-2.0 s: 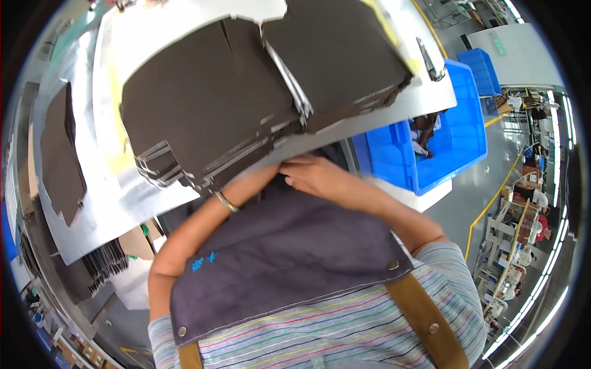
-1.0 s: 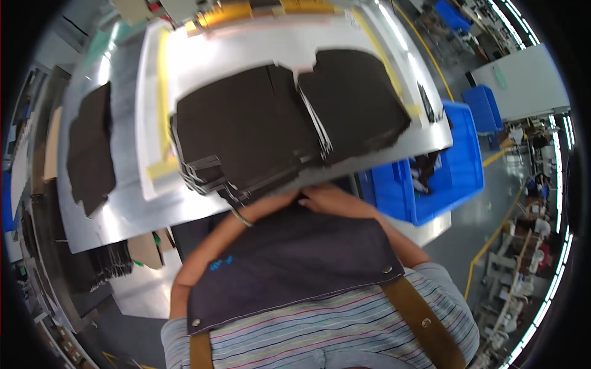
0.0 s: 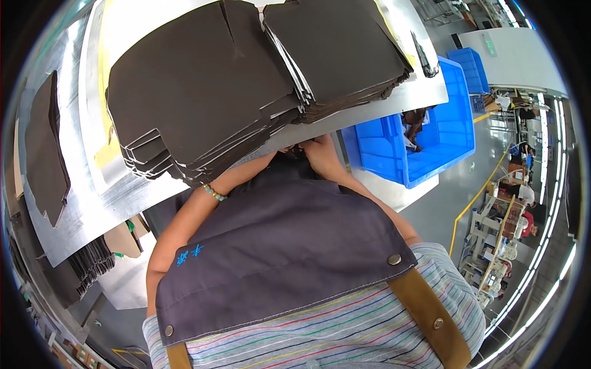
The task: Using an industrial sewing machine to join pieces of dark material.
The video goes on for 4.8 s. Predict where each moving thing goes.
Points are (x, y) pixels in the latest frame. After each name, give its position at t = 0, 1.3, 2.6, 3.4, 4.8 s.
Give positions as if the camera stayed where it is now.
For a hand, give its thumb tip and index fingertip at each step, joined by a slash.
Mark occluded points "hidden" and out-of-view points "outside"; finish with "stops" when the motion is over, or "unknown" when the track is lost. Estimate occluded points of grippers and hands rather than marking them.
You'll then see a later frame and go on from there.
left hand: (279, 150)/(278, 131) (258, 147)/(261, 133) (265, 147)/(268, 132) (265, 150)/(266, 138) (229, 161)/(227, 147)
right hand: (294, 145)/(300, 119) (301, 160)/(294, 144) (310, 140)/(309, 120) (304, 136)/(302, 120) (285, 157)/(278, 150)

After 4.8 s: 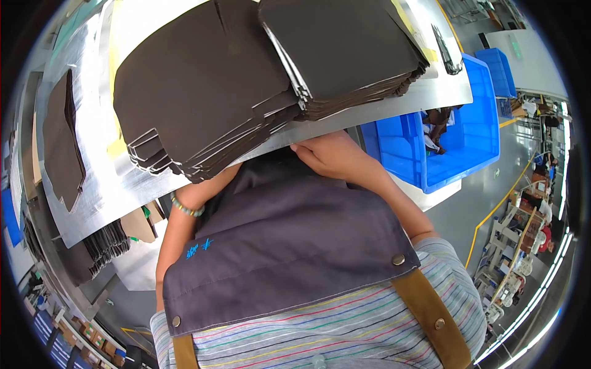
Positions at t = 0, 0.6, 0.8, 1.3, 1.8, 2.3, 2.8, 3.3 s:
left hand: (241, 155)/(239, 141) (253, 169)/(252, 150) (256, 168)/(255, 146) (267, 154)/(284, 133) (269, 161)/(282, 141) (267, 157)/(270, 146) (266, 153)/(269, 137) (266, 146)/(276, 124)
right hand: (296, 153)/(290, 145) (289, 131)/(282, 124) (309, 150)/(296, 139) (330, 150)/(323, 135) (329, 149)/(320, 133) (319, 151)/(312, 135) (298, 141)/(296, 127) (299, 138)/(295, 121)

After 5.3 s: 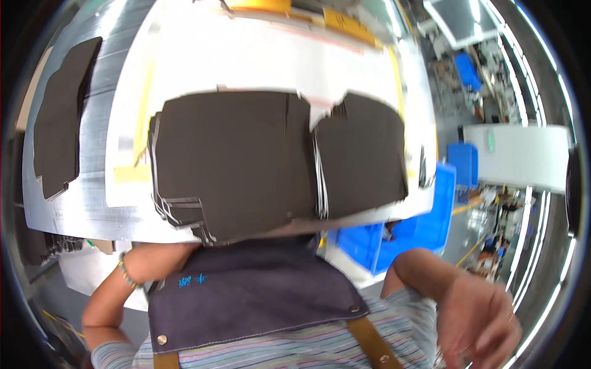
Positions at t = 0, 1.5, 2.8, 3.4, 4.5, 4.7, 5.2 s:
narrow black fabric strip: hidden hidden (304, 20) (265, 18) (263, 13) (269, 13) (270, 14)
left hand: (191, 253)/(203, 237) (215, 136)/(228, 77) (268, 68)/(282, 36) (227, 70)/(241, 51) (224, 63)/(233, 34) (219, 60)/(228, 33) (220, 60)/(228, 35)
right hand: outside (371, 128)/(384, 128) (367, 55)/(362, 43) (305, 71)/(296, 44) (301, 70)/(293, 39) (316, 61)/(312, 42) (310, 60)/(314, 50)

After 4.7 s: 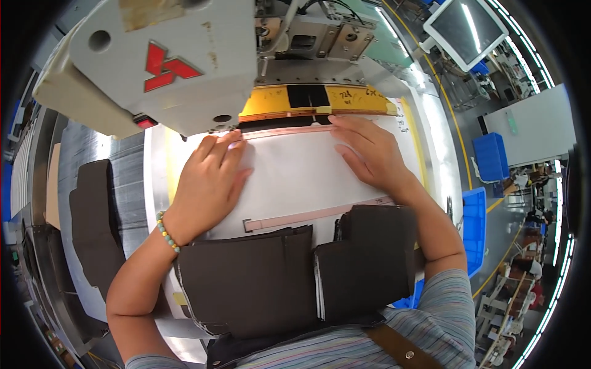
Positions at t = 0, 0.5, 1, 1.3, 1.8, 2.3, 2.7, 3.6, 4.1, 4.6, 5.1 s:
dark brown slit fabric panel: (248, 281) (248, 281) (248, 281) (248, 281) (248, 281) (258, 284) (257, 291) (292, 171) stops
left hand: (243, 172)/(243, 143) (243, 172)/(244, 145) (244, 171)/(241, 149) (241, 174)/(243, 151) (237, 262)/(246, 236) (245, 256)/(249, 238) (250, 263)/(248, 260) (238, 183)/(245, 155) (235, 182)/(243, 147) (234, 180)/(243, 147) (239, 182)/(245, 156)
right hand: (341, 152)/(334, 132) (334, 152)/(336, 140) (333, 153)/(334, 140) (335, 154)/(336, 146) (340, 221)/(327, 201) (308, 251)/(298, 236) (292, 268)/(288, 258) (312, 127)/(319, 134) (310, 122)/(322, 124) (321, 150)/(311, 132) (324, 151)/(310, 136)

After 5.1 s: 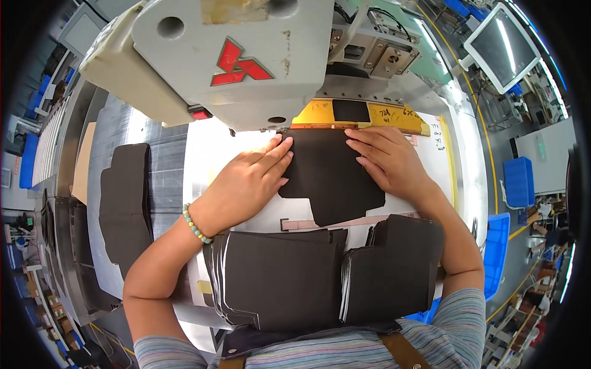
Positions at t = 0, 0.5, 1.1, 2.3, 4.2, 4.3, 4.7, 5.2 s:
left hand: (278, 181)/(287, 157) (281, 181)/(286, 155) (280, 179)/(286, 155) (278, 171)/(283, 150) (346, 182)/(350, 147) (346, 182)/(351, 147) stops
right hand: (364, 161)/(352, 144) (365, 161)/(357, 149) (366, 159)/(358, 147) (358, 180)/(349, 150) (378, 187)/(371, 149) stops

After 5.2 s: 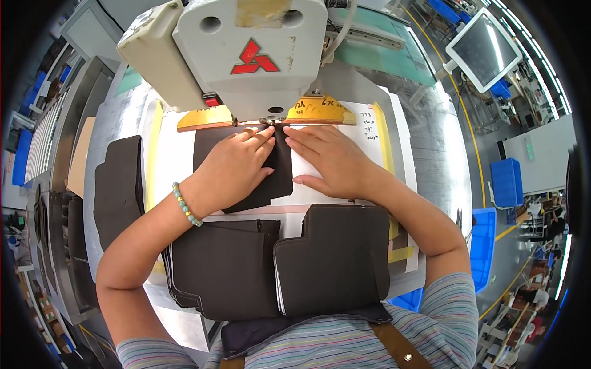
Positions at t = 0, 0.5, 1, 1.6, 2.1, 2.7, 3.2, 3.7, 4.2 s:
dark brown slit fabric panel: (245, 166) (243, 167) (244, 168) (241, 168) (256, 160) (164, 158) (99, 157) (107, 199) (108, 201)
left hand: (268, 170)/(271, 139) (268, 170)/(269, 140) (237, 182)/(244, 149) (184, 162)/(201, 155) (214, 152)/(223, 152) (129, 149)/(131, 140) (69, 139)/(74, 141) (80, 201)/(84, 205) (83, 198)/(74, 197)
right hand: (299, 181)/(291, 143) (296, 181)/(291, 143) (318, 172)/(308, 142) (336, 206)/(321, 212) (305, 206)/(300, 202) (307, 206)/(301, 200) (313, 202)/(305, 200) stops

